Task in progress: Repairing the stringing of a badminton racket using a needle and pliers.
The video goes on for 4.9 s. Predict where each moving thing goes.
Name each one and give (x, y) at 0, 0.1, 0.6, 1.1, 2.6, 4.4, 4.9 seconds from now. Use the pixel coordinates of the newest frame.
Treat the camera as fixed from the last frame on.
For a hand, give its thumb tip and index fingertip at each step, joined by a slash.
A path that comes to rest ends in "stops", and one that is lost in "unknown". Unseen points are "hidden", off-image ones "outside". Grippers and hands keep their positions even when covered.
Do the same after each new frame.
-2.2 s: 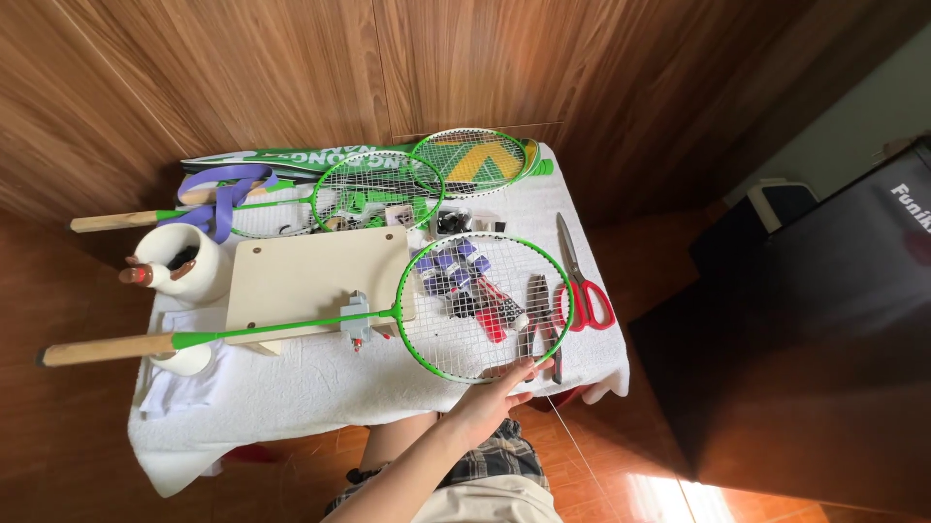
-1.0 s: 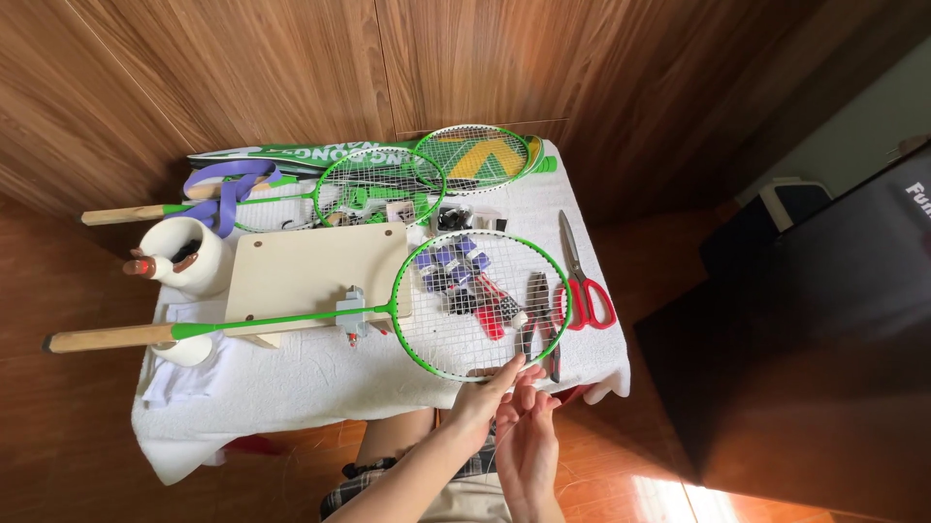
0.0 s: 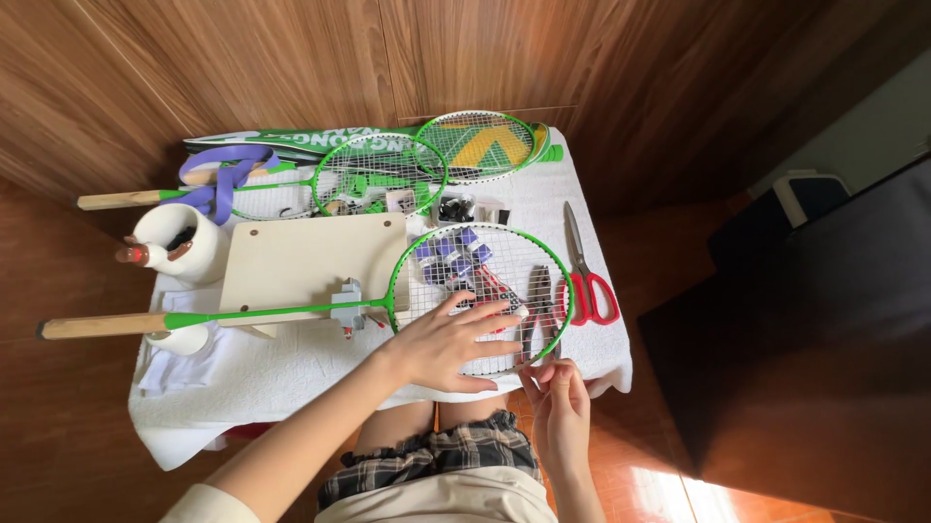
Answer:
thin white racket string: (538, 372) (538, 372) (538, 369) (541, 370) (535, 378) (547, 501) (547, 477)
left hand: (491, 390)/(518, 347) (489, 388)/(518, 348) (498, 348)/(518, 314) (490, 334)/(510, 314) (500, 395)/(514, 329) (467, 519)/(508, 486) (155, 301)/(164, 320)

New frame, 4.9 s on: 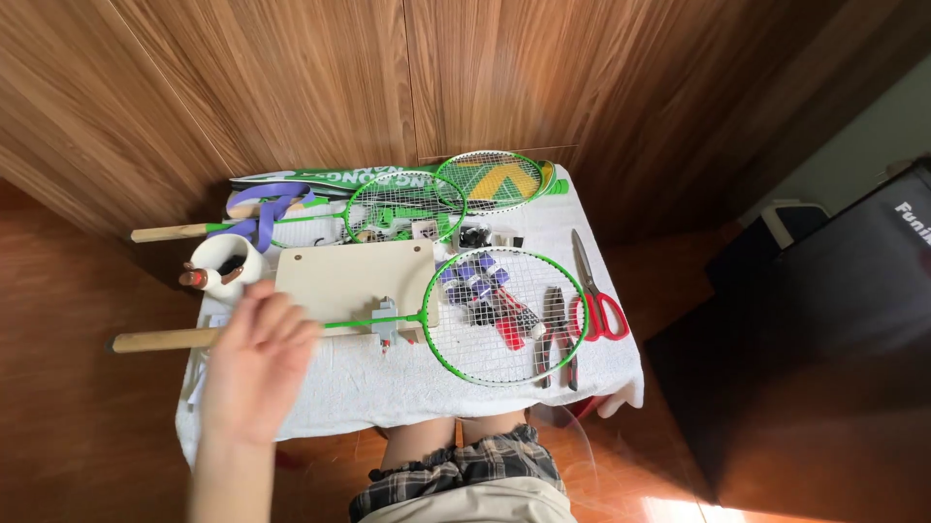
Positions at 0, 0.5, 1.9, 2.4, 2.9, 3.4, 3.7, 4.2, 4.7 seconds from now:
thin white racket string: (576, 433) (587, 437) (563, 439) (551, 424) (537, 418) (546, 429) (546, 430) (548, 431) (552, 423)
left hand: (252, 289)/(263, 302) (476, 478)/(477, 488) (511, 338)/(512, 369) (576, 482)/(563, 514) (493, 406)/(494, 417) (504, 413)/(509, 428) (502, 419)/(508, 434) (510, 425)/(519, 440) (530, 410)/(538, 402)

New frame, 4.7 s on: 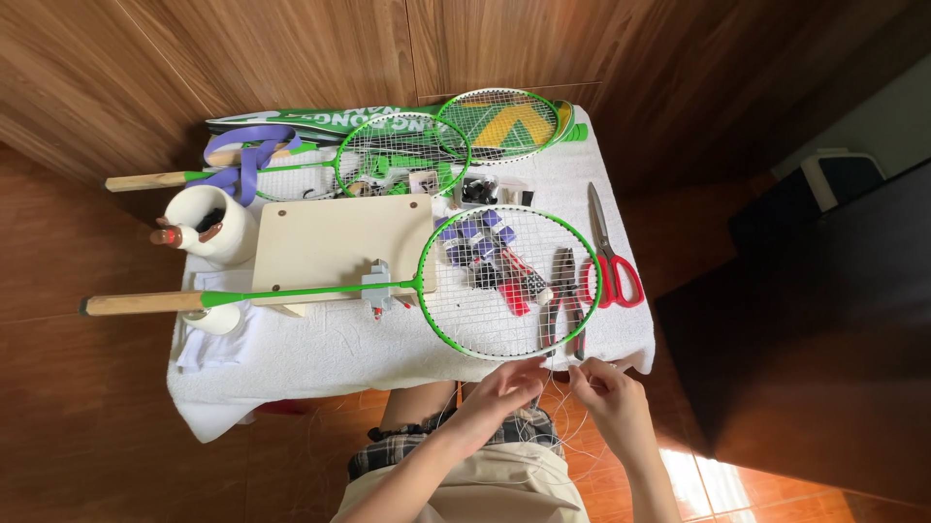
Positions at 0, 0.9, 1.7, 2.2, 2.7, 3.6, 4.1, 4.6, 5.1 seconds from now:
left hand: (537, 382)/(545, 372) (543, 353)/(553, 338) (553, 343)/(559, 342) (547, 350)/(557, 343) (546, 348)/(559, 343) (553, 341)/(557, 347) stops
right hand: (571, 372)/(579, 383) (568, 363)/(573, 370) (567, 363)/(569, 367) (570, 363)/(569, 372) (569, 356)/(573, 371) (568, 365)/(571, 366) (574, 363)/(577, 363) (576, 365)/(582, 369) (568, 368)/(570, 366)

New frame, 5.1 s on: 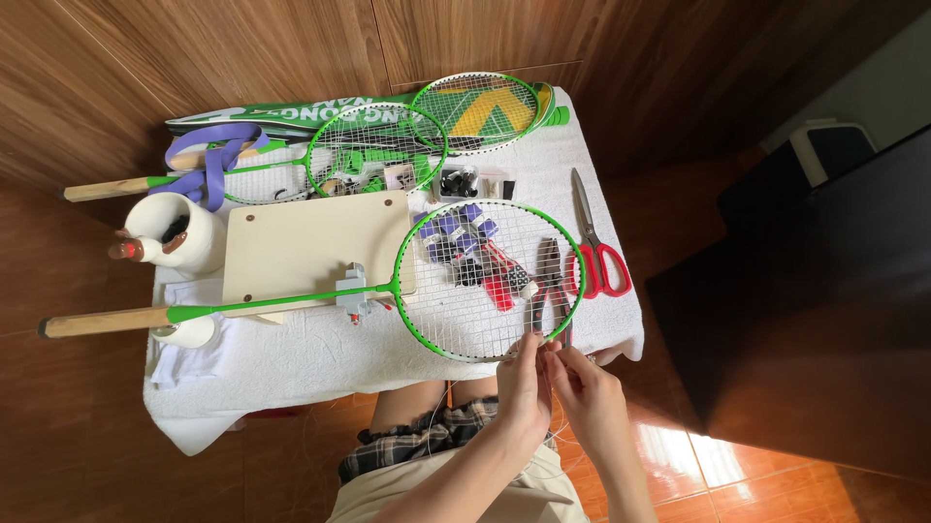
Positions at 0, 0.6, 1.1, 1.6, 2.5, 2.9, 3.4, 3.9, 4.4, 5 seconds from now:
left hand: (537, 334)/(542, 341) (534, 336)/(539, 343) (533, 341)/(539, 335) (533, 336)/(539, 327) (527, 338)/(536, 325) (523, 344)/(535, 329) (520, 347)/(537, 318) (521, 349)/(535, 313) (512, 338)/(540, 328) (504, 313)/(540, 310)
right hand: (552, 363)/(555, 361) (546, 362)/(548, 355) (545, 359)/(548, 356) (543, 355)/(546, 357) (556, 330)/(564, 315) (536, 321)/(543, 306) (553, 332)/(547, 315) (554, 333)/(552, 316) (555, 330)/(553, 318) (554, 329)/(550, 309)

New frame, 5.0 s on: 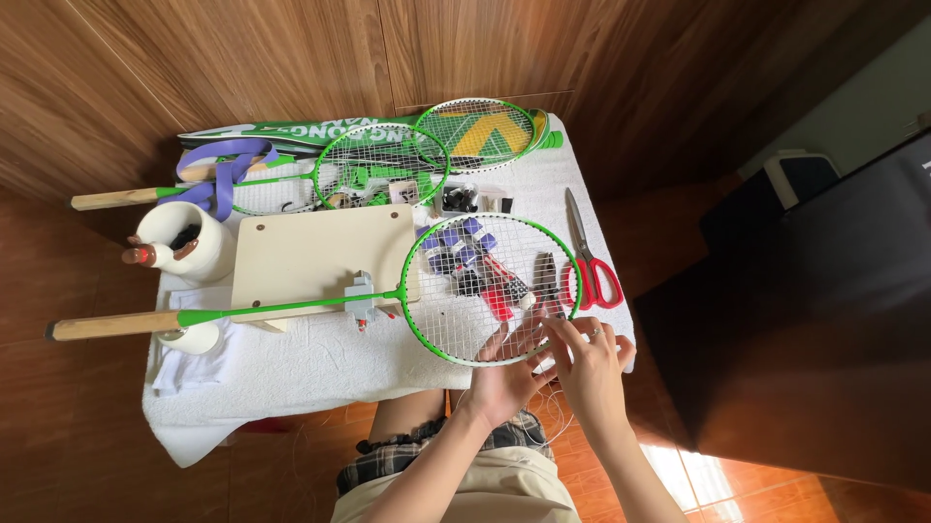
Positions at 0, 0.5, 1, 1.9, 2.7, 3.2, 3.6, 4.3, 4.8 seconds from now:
left hand: (504, 324)/(538, 320) (501, 321)/(540, 318) (495, 318)/(533, 313) (498, 319)/(538, 309) (501, 319)/(532, 306) (499, 309)/(539, 306) (497, 306)/(545, 305) (495, 309)/(538, 305) (495, 308)/(536, 301)
right hand: (552, 338)/(549, 319) (559, 319)/(551, 306) (550, 312)/(553, 293) (556, 336)/(551, 306) (556, 329)/(556, 308) (554, 331)/(549, 309) (558, 308)/(555, 289) (560, 314)/(555, 298) (554, 317)/(553, 299)

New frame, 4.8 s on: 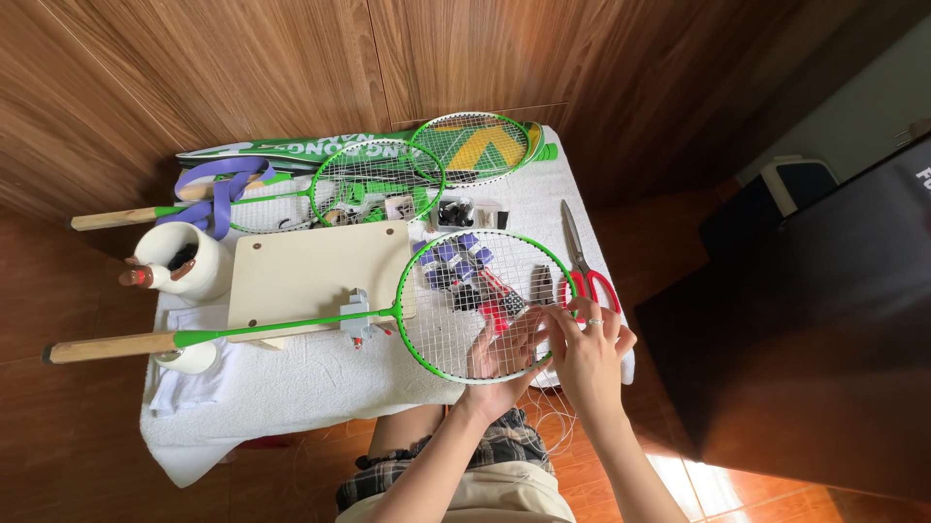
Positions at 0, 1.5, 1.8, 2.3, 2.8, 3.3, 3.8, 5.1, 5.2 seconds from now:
left hand: (491, 318)/(532, 310) (479, 308)/(529, 297) (483, 306)/(526, 296) (476, 299)/(516, 285) (468, 296)/(519, 283) (464, 293)/(522, 281) (468, 292)/(524, 284) (462, 290)/(518, 277) (460, 287)/(519, 275)
right hand: (550, 326)/(549, 309) (550, 307)/(550, 292) (548, 316)/(544, 299) (548, 313)/(542, 295) (555, 290)/(540, 276) (555, 289)/(542, 277) (551, 257)/(541, 247) (551, 306)/(541, 285) (554, 299)/(547, 279)

